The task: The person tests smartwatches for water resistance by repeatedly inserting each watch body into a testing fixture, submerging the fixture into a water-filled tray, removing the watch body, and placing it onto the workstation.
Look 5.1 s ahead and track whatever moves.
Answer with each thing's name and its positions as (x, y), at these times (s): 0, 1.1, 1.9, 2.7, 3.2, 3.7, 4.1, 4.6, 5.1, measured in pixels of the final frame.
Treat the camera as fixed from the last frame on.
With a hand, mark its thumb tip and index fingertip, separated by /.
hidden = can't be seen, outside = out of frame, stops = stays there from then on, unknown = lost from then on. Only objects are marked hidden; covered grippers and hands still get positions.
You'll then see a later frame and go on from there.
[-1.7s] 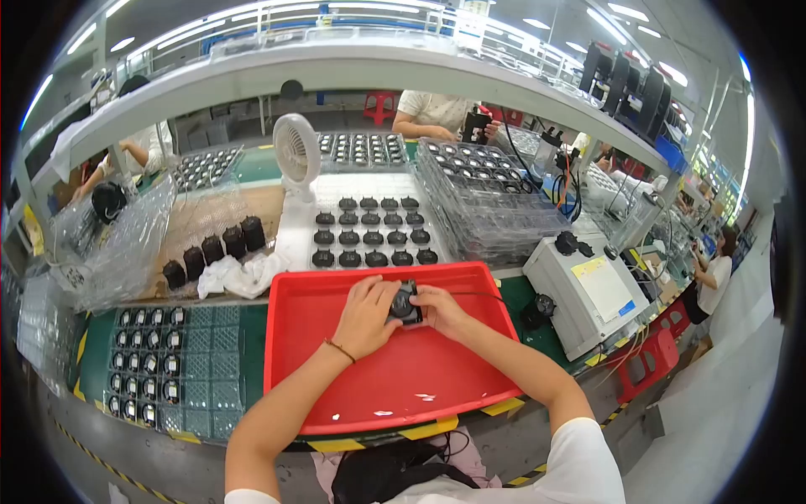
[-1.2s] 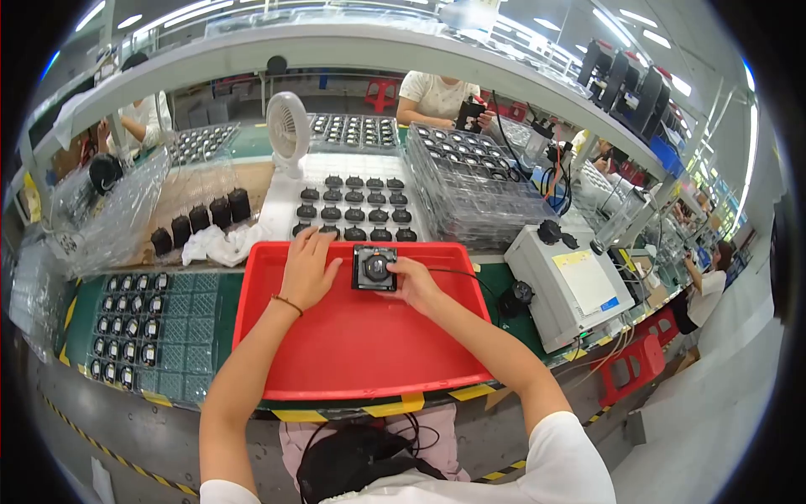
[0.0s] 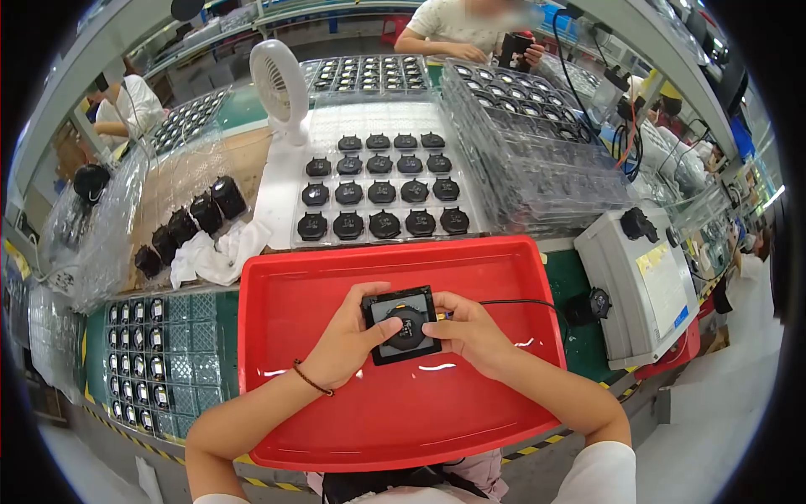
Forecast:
round black smartwatch body: (404, 328) (408, 342) (411, 363) (410, 345) (409, 327) (412, 335) (412, 349) (410, 367) (418, 355)
square black test fixture with hose: (402, 325) (407, 337) (410, 358) (410, 339) (410, 318) (409, 323) (406, 343) (406, 362) (408, 349)
left hand: (399, 322)/(389, 288) (399, 341)/(387, 316) (392, 360)/(387, 336) (395, 349)/(390, 320) (396, 338)/(390, 303) (408, 344)/(395, 295) (407, 360)/(401, 330) (406, 380)/(390, 353) (413, 368)/(401, 338)
right hand: (427, 325)/(417, 308) (424, 340)/(416, 320) (422, 360)/(417, 351) (426, 347)/(424, 327) (428, 336)/(433, 307) (432, 335)/(433, 308) (432, 347)/(429, 320) (426, 367)/(422, 334) (435, 349)/(430, 324)

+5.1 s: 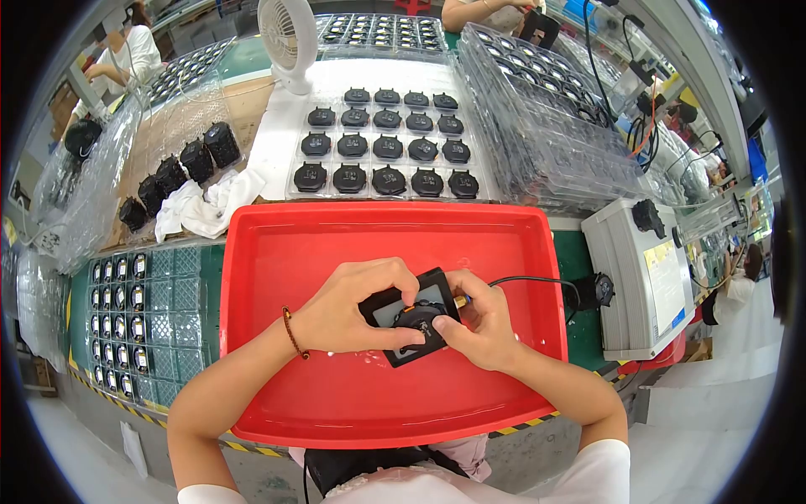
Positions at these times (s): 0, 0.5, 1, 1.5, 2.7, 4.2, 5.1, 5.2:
round black smartwatch body: (421, 325) (420, 326) (414, 332) (407, 343) (419, 329) (409, 337) (420, 324) (419, 326)
square black test fixture with hose: (411, 318) (409, 318) (406, 327) (400, 336) (407, 320) (404, 329) (409, 319) (409, 319)
left hand: (415, 340)/(405, 304) (415, 340)/(406, 307) (412, 345)/(402, 319) (409, 354)/(394, 326) (410, 345)/(401, 313) (405, 351)/(387, 324) (411, 338)/(403, 306) (410, 339)/(403, 307)
right hand: (439, 320)/(436, 291) (437, 321)/(434, 290) (430, 332)/(425, 301) (421, 341)/(423, 311) (436, 326)/(432, 294) (428, 334)/(426, 307) (438, 320)/(433, 291) (437, 320)/(430, 293)

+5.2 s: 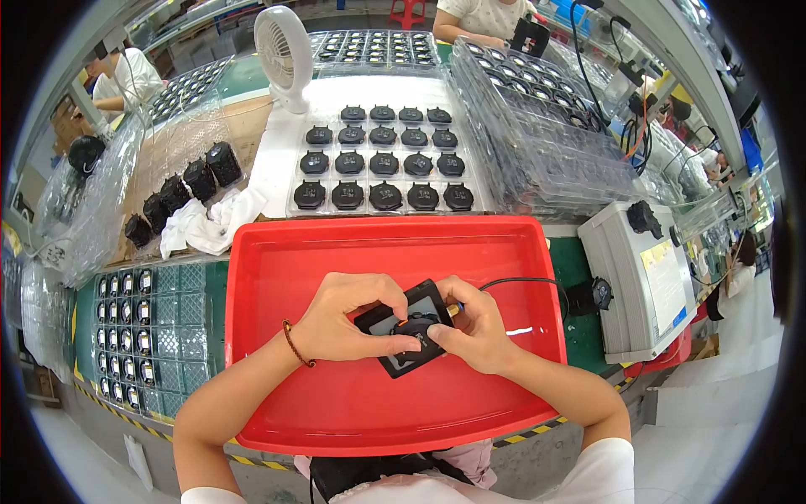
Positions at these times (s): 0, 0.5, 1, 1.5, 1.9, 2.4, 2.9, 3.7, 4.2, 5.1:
round black smartwatch body: (416, 335) (411, 342) (411, 351) (410, 360) (413, 357) (417, 340) (420, 339) (421, 363) (425, 337) (421, 337)
square black test fixture with hose: (405, 329) (403, 337) (403, 345) (402, 353) (406, 351) (409, 330) (409, 331) (414, 357) (419, 331) (416, 333)
left hand: (407, 347)/(399, 317) (407, 347)/(395, 328) (404, 356)/(393, 336) (400, 358)/(390, 347) (403, 360)/(390, 347) (405, 343)/(405, 320) (404, 352)/(407, 318) (416, 369)/(402, 353) (412, 337)/(408, 317) (409, 356)/(406, 319)
right hand: (433, 329)/(426, 304) (426, 338)/(424, 313) (424, 345)/(419, 319) (421, 351)/(418, 326) (425, 350)/(417, 323) (433, 332)/(426, 302) (435, 329)/(427, 300) (433, 353)/(424, 326) (436, 323)/(431, 303) (431, 322)/(426, 304)

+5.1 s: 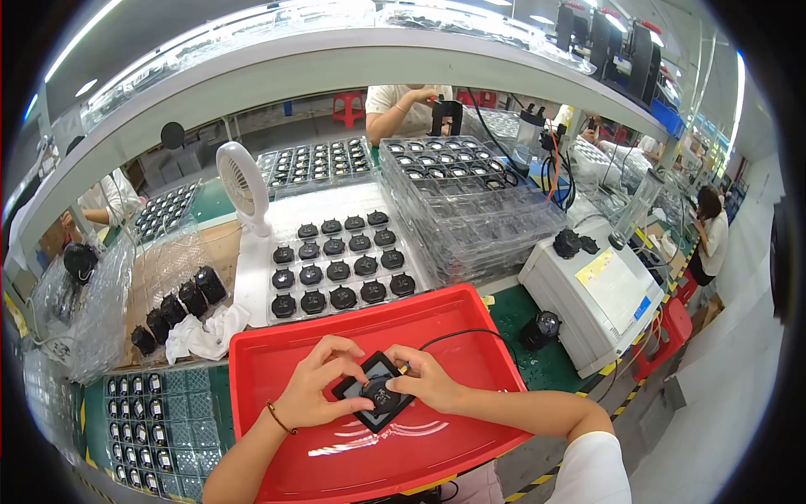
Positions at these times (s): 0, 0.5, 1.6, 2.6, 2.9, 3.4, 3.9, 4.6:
round black smartwatch body: (379, 394) (370, 387) (365, 393) (360, 390) (359, 397) (364, 386) (364, 389) (362, 404)
left hand: (370, 407)/(360, 381) (370, 413)/(361, 370) (354, 390)/(350, 375) (376, 402)/(352, 376) (375, 409)/(349, 385) (372, 402)/(349, 370) (373, 402)/(349, 375) (374, 416)/(352, 395)
right hand: (387, 383)/(381, 371) (382, 378)/(376, 366) (380, 387)/(378, 374) (378, 387)/(379, 372) (377, 392)/(379, 378) (380, 378)/(383, 366) (380, 382)/(383, 369) (377, 400)/(377, 384)

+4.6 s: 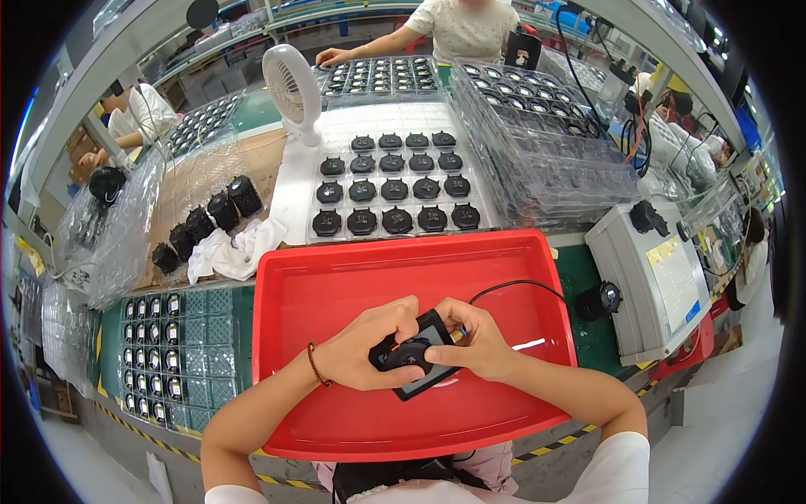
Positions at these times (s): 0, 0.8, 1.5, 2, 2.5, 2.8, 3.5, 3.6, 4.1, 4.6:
round black smartwatch body: (409, 357) (415, 350) (417, 354) (418, 347) (421, 342) (417, 354) stops
square black test fixture with hose: (417, 355) (415, 345) (417, 347) (418, 342) (425, 339) (422, 350) stops
left hand: (421, 373)/(401, 345) (425, 373)/(398, 332) (406, 364)/(399, 325) (411, 355)/(402, 324) (415, 345)/(405, 316) (413, 358)/(401, 334) (416, 352)/(402, 321) stops
right hand: (428, 355)/(429, 332) (433, 352)/(434, 322) (432, 349)/(436, 326) (434, 343)/(436, 319) stops

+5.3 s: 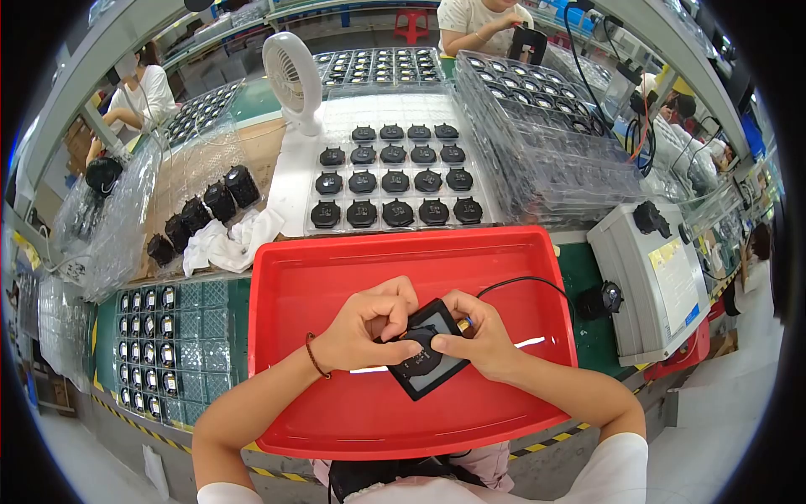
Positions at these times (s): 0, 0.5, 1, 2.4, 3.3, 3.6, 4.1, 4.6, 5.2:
round black smartwatch body: (418, 353) (422, 341) (424, 345) (408, 296) (416, 313) (415, 316) (413, 323) stops
square black test fixture with hose: (424, 349) (423, 333) (427, 334) (424, 322) (442, 367) (441, 370) (444, 377) (442, 373) (437, 367)
left hand: (414, 356)/(390, 338) (414, 349)/(402, 327) (417, 351)/(404, 330) (417, 325)/(410, 271) (426, 349)/(444, 279) (427, 352)/(445, 282) (422, 358)/(443, 289) (427, 362)/(443, 298) (430, 360)/(444, 295)
right hand: (434, 342)/(435, 322) (438, 344)/(445, 311) (440, 349)/(449, 315) (448, 304)/(440, 287) (445, 321)/(445, 322) (441, 325)/(444, 324) (441, 329)/(442, 329) (439, 340)/(444, 335) (443, 334)/(452, 336)

